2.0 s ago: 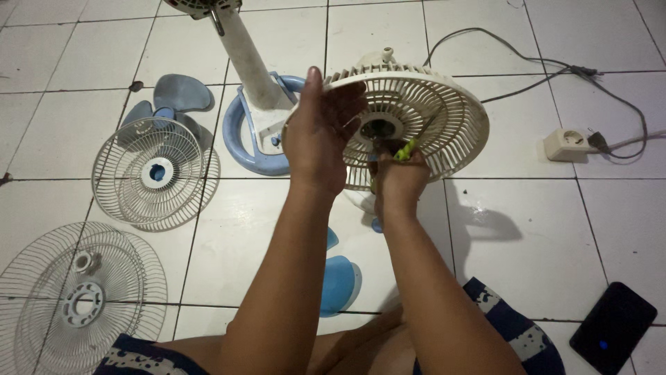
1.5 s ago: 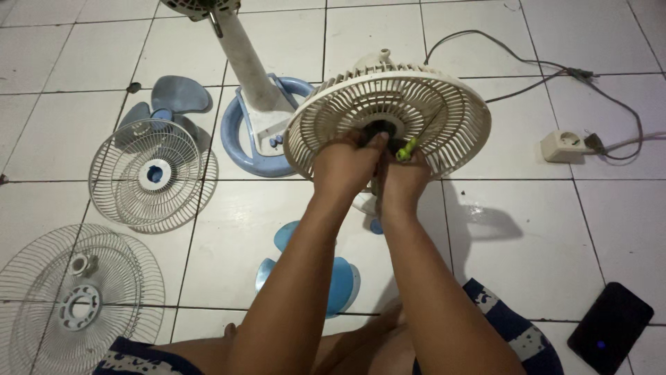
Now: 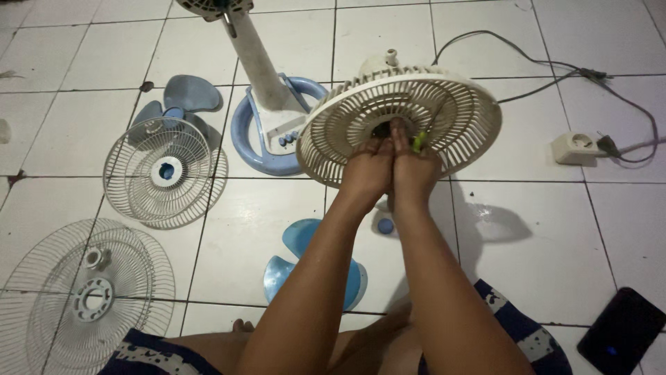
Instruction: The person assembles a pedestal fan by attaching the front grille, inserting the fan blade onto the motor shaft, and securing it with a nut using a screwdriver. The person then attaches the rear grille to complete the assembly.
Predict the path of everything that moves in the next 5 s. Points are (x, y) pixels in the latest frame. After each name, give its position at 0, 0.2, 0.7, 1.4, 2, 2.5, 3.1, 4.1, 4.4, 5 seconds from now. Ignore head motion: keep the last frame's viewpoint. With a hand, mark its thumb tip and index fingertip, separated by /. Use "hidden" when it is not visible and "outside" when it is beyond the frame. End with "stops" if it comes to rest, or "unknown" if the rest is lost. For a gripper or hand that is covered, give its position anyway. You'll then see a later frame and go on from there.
lime green screwdriver: (419, 142) (420, 141) (416, 139) (416, 142) (391, 166) (385, 175) (385, 183) (352, 224) (348, 237) (348, 237)
left hand: (385, 145)/(386, 148) (386, 146)/(388, 147) (385, 139)/(385, 142) (385, 138)/(380, 140) (331, 136)/(307, 130) (346, 153)/(331, 145) (343, 148)/(328, 140) (346, 144)/(334, 136) (342, 144)/(332, 137) (346, 149)/(336, 142)
right hand: (394, 129)/(396, 134) (398, 130)/(398, 125) (396, 119)/(394, 126) (392, 125)/(392, 127) (386, 131)/(389, 129) (394, 133)/(387, 135) (386, 164)/(392, 155) (350, 238)/(361, 217) (394, 193)/(387, 186) (396, 158)/(395, 153)

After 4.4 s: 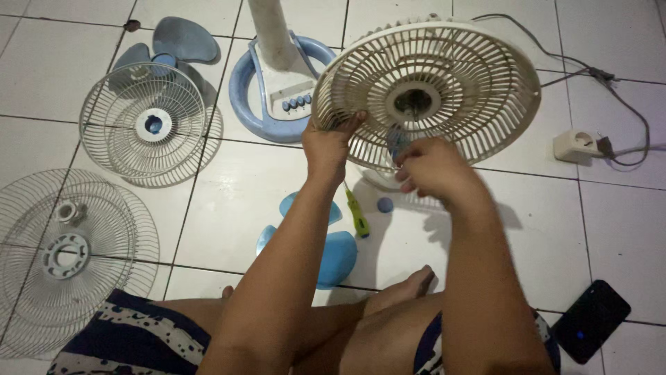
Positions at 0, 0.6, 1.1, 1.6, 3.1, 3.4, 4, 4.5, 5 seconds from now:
left hand: (362, 114)/(351, 105) (366, 120)/(355, 111) (369, 118)/(356, 111) (370, 120)/(356, 113) (366, 121)/(352, 113) (369, 120)/(353, 115) (373, 123)/(359, 119) (370, 120)/(358, 116) (370, 116)/(349, 113)
right hand: (409, 173)/(400, 165) (421, 136)/(420, 130) (421, 132)/(421, 121) (416, 130)/(410, 127) (415, 139)/(413, 130) (419, 127)/(420, 117) (416, 113)/(411, 126) (415, 115)/(408, 131) (415, 116)/(407, 130)

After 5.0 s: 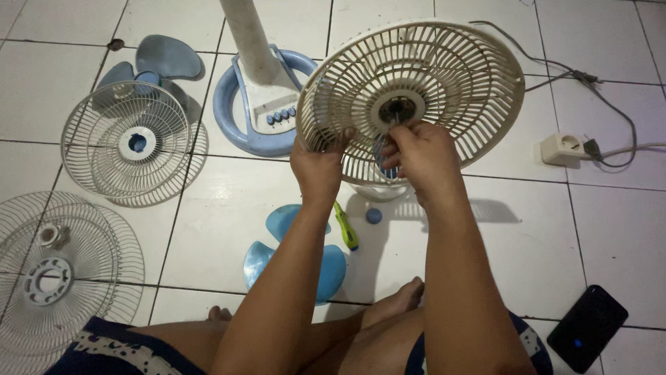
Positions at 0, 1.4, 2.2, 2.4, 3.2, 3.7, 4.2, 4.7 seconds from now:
left hand: (350, 130)/(330, 127) (355, 132)/(335, 123) (355, 132)/(332, 122) (355, 132)/(331, 124) (416, 71)/(414, 22) (410, 69)/(414, 44) (416, 48)/(439, 17) (372, 125)/(377, 133)
right hand: (393, 128)/(386, 143) (405, 136)/(400, 131) (407, 120)/(402, 122) (406, 124)/(401, 127) (404, 123)/(394, 126) (399, 124)/(391, 127) (396, 135)/(391, 135) (397, 131)/(389, 146)

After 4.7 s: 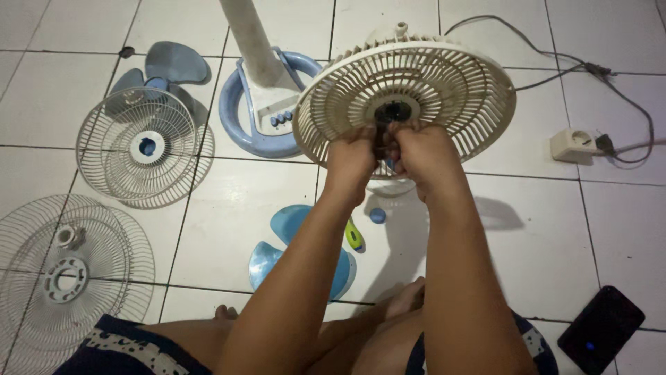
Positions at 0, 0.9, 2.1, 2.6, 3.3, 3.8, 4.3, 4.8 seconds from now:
cream plastic fan grille: (400, 111) (378, 111) (372, 116) (376, 110) (376, 134) (371, 111) (372, 111) (375, 116)
left hand: (372, 124)/(377, 132) (361, 137)/(371, 138) (359, 131)/(372, 145) (375, 119)/(382, 127) (378, 124)/(380, 139) (363, 115)/(371, 127) (361, 119)/(366, 124) (374, 127)/(383, 130)
right hand: (396, 129)/(389, 145) (373, 130)/(368, 145) (394, 150)/(396, 152) (391, 134)/(399, 143) (399, 137)/(414, 148) (397, 134)/(402, 134) (392, 142)/(395, 139) (389, 128)/(399, 136)

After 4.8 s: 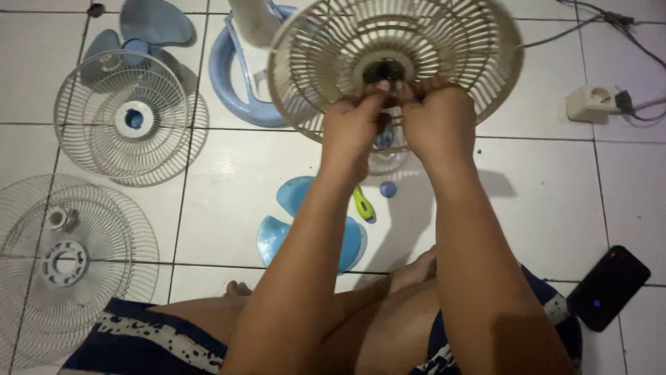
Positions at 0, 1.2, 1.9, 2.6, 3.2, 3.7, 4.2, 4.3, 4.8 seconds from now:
lime green screwdriver: (362, 203) (362, 203) (362, 203) (362, 203) (362, 203) (362, 203) (358, 196) (355, 196) (363, 218)
small metal screw: hidden hidden hidden hidden (382, 157) (374, 139) (359, 133) (356, 132) (352, 129)
left hand: (384, 84)/(394, 88) (381, 82)/(390, 93) (374, 133)/(379, 143) (367, 153)/(376, 155) (377, 154)/(385, 153) (366, 142)/(371, 140) (348, 135)/(356, 137) (342, 133)/(349, 136) (333, 131)/(342, 132)
right hand: (401, 86)/(411, 95) (408, 71)/(415, 69) (475, 145)/(483, 145) (425, 177)/(434, 179) (381, 165)/(389, 154) (390, 179)/(394, 168) (354, 205)/(368, 199) (357, 209)/(373, 208) (372, 233)/(383, 221)

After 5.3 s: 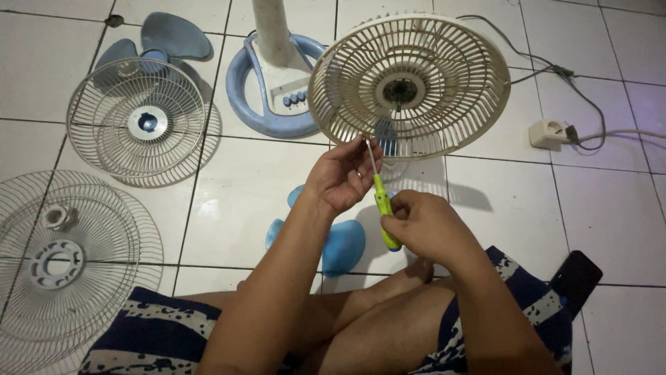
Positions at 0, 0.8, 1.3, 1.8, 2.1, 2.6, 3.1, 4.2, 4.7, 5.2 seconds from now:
lime green screwdriver: (383, 203) (389, 198) (398, 195) (403, 171) (402, 168) (401, 169) (403, 165) (418, 155) (412, 158) (421, 162)
small metal screw: (366, 141) (369, 137) (383, 134) (395, 114) (393, 112) (391, 113) hidden hidden hidden hidden
left hand: (355, 139)/(364, 140) (360, 136)/(367, 138) (376, 131)/(383, 136) (390, 116)/(396, 116) (386, 113)/(393, 114) (385, 112)/(390, 115) (385, 122)/(394, 128) (390, 110)/(392, 113) (380, 113)/(391, 118) (391, 112)/(402, 114)
right hand: (386, 221)/(392, 214) (385, 219)/(390, 213) (388, 211)/(392, 210) (389, 186)/(389, 188) (388, 181)/(388, 186) (389, 178)/(385, 186) (395, 170)/(381, 176) (388, 170)/(412, 157) (390, 166)/(392, 160) (410, 166)/(394, 159)

